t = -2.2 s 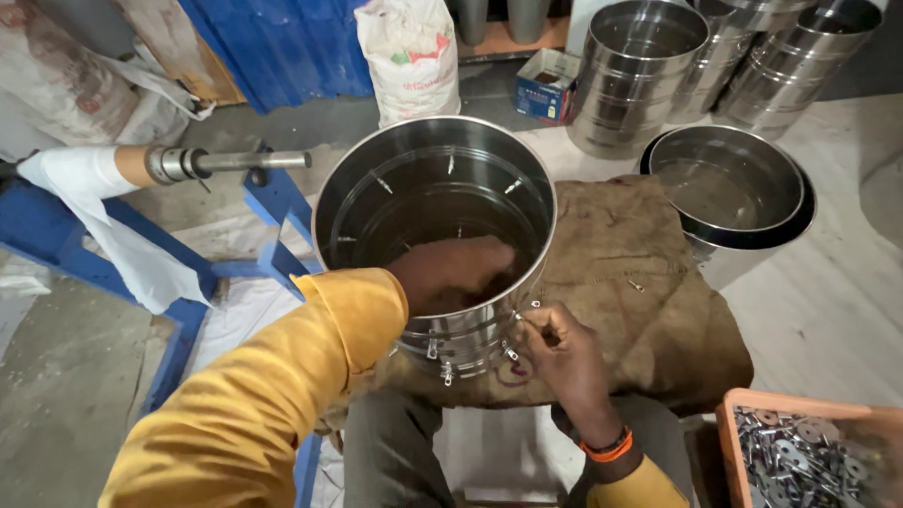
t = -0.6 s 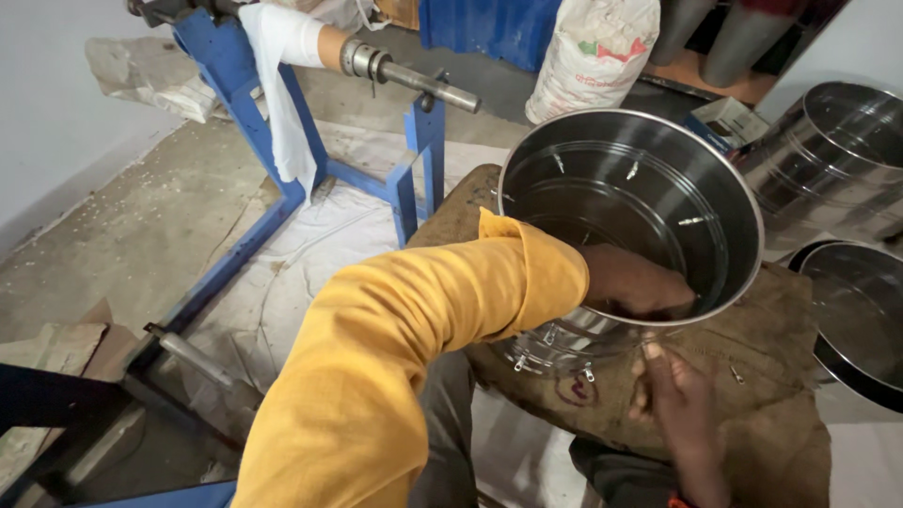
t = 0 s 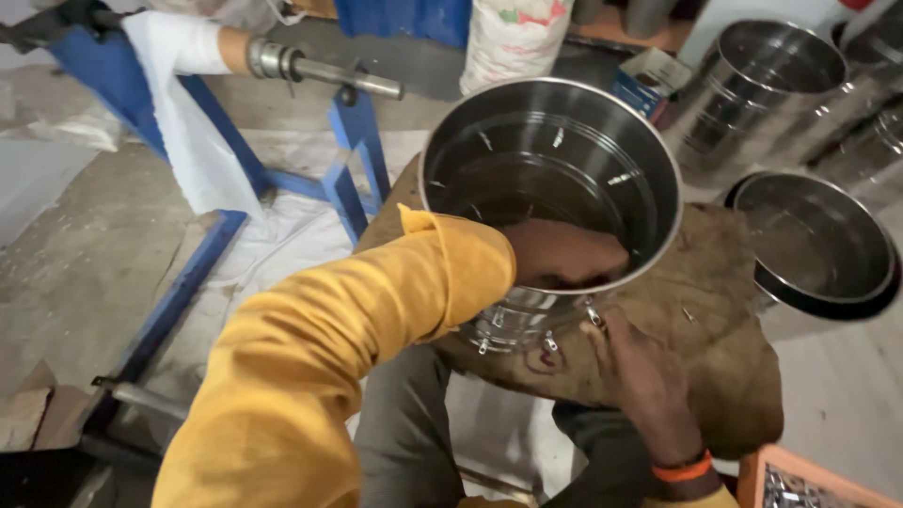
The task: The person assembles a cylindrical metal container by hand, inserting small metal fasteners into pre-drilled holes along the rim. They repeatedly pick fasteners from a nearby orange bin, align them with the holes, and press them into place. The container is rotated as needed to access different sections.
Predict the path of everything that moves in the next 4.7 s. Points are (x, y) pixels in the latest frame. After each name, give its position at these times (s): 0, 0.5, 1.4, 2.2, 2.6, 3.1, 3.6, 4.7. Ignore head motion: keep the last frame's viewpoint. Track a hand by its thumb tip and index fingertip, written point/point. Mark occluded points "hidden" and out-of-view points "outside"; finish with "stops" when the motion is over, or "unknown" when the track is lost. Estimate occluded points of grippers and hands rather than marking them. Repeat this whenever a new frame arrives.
left hand: (598, 285)/(609, 279) (588, 289)/(598, 288) (595, 295)/(597, 292) (606, 283)/(608, 287) (586, 293)/(594, 288) (588, 292)/(589, 282) (598, 276)/(599, 277) (583, 290)/(586, 280)
right hand: (589, 336)/(608, 330) (585, 338)/(606, 327) (583, 334)/(606, 329) (593, 316)/(586, 336) (590, 310)/(584, 339) (587, 311)/(583, 339) stops

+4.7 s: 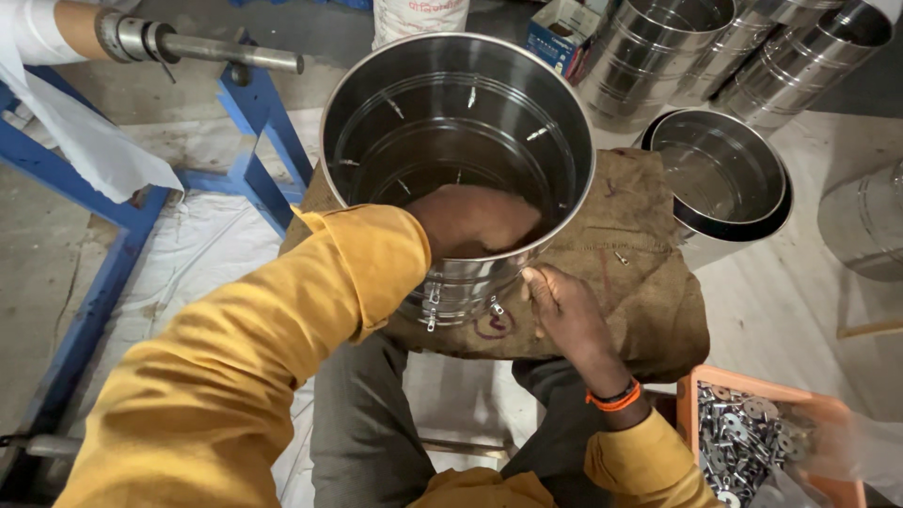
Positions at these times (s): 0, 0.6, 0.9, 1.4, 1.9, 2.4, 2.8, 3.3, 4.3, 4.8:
large steel cylindrical container: (457, 172) (457, 172) (457, 172) (457, 172) (457, 172) (457, 172) (457, 172) (464, 198) (550, 241) (544, 248)
metal eyelet fastener: (525, 271) (527, 278) (527, 273) (535, 275) (533, 274) (536, 274) (533, 274) (537, 279) (477, 299) (477, 299)
left hand: (522, 255)/(525, 245) (527, 256)/(540, 248) (516, 249)/(528, 245) (522, 247)/(537, 241) (521, 258)/(530, 245) (526, 254)/(536, 247) (520, 251)/(538, 247) (529, 248)/(536, 242) (506, 277)/(478, 264) (495, 318)/(477, 306)
right hand: (524, 274)/(527, 298) (530, 274)/(523, 295) (529, 287)/(547, 287) (532, 294)/(552, 281) (539, 271)/(532, 297) (535, 280)/(553, 287) (537, 287)/(554, 292) (541, 270)/(534, 301) (823, 455)/(823, 453) (769, 461)/(768, 455)

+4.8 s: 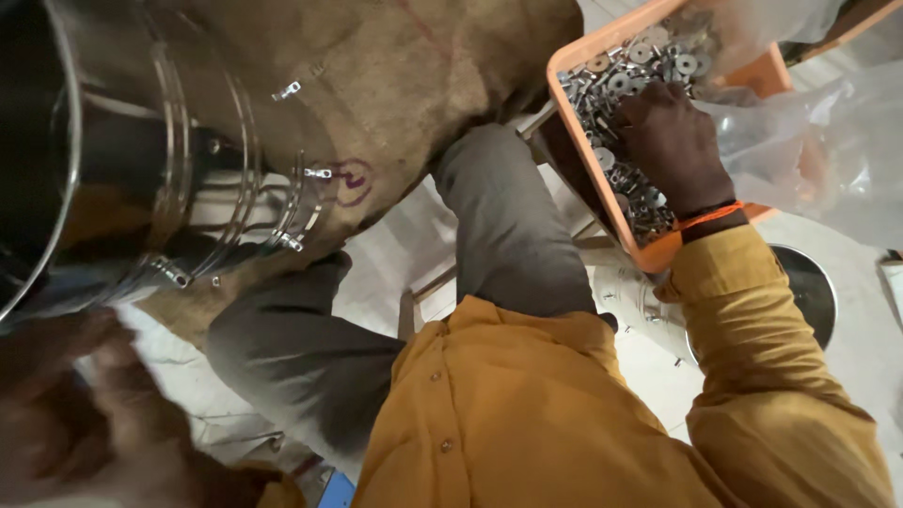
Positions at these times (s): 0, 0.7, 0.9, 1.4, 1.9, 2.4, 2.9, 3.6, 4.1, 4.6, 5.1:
flat round metal washer: hidden hidden hidden hidden hidden (462, 269) (410, 269) hidden hidden hidden hidden
slim metal bolt: hidden hidden hidden hidden hidden hidden hidden hidden hidden (428, 290) (412, 269)
left hand: (135, 330)/(126, 323) (285, 303)/(276, 303) (297, 300)/(287, 294) (352, 297)/(345, 293) (389, 298)/(387, 287) (459, 274)/(449, 268) (401, 269)/(404, 268) (394, 285)/(407, 287) (420, 281)/(433, 280) (396, 285)/(406, 283) (382, 302)/(382, 287)
right hand: (630, 127)/(627, 121) (609, 89)/(586, 84) (640, 112)/(623, 109) (607, 87)/(610, 78) (616, 81)/(625, 80) (464, 267)/(458, 267) (601, 173)/(598, 164) (593, 126)/(593, 116) (558, 152)/(562, 153) (404, 291)/(402, 277) (425, 284)/(397, 240)

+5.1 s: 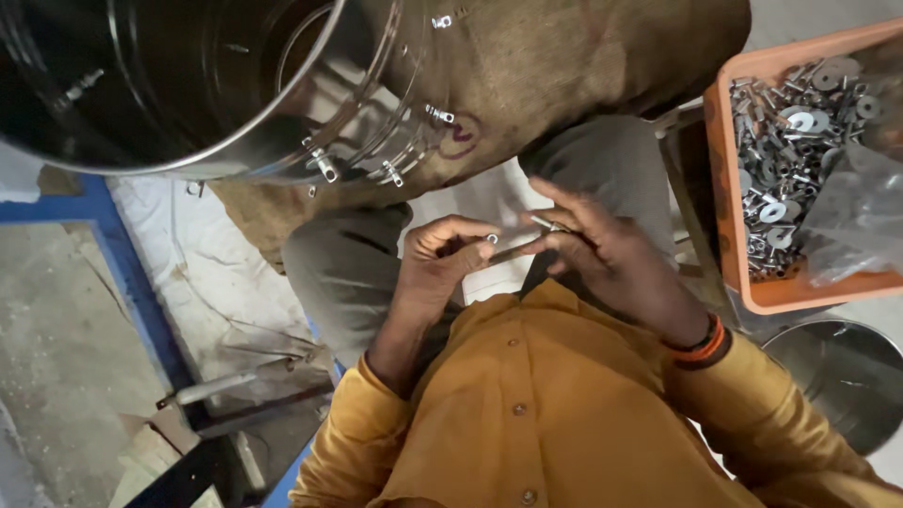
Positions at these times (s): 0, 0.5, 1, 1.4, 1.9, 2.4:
flat round metal washer: hidden hidden hidden (468, 251) (519, 220) (504, 226)
slim metal bolt: (545, 223) (515, 252) (520, 247) (499, 258) hidden hidden
small metal nut: (491, 238) (499, 251) hidden hidden hidden (500, 196)
left hand: (490, 248)/(493, 234) (502, 261)/(499, 247) (491, 242)/(492, 236) (455, 212)/(470, 211) (508, 218)/(515, 215) (483, 197)/(500, 193)
right hand: (553, 242)/(539, 189) (535, 264)/(526, 241) (537, 261)/(532, 238) (515, 267)/(509, 249) (506, 257)/(510, 249) (525, 229)/(513, 223)

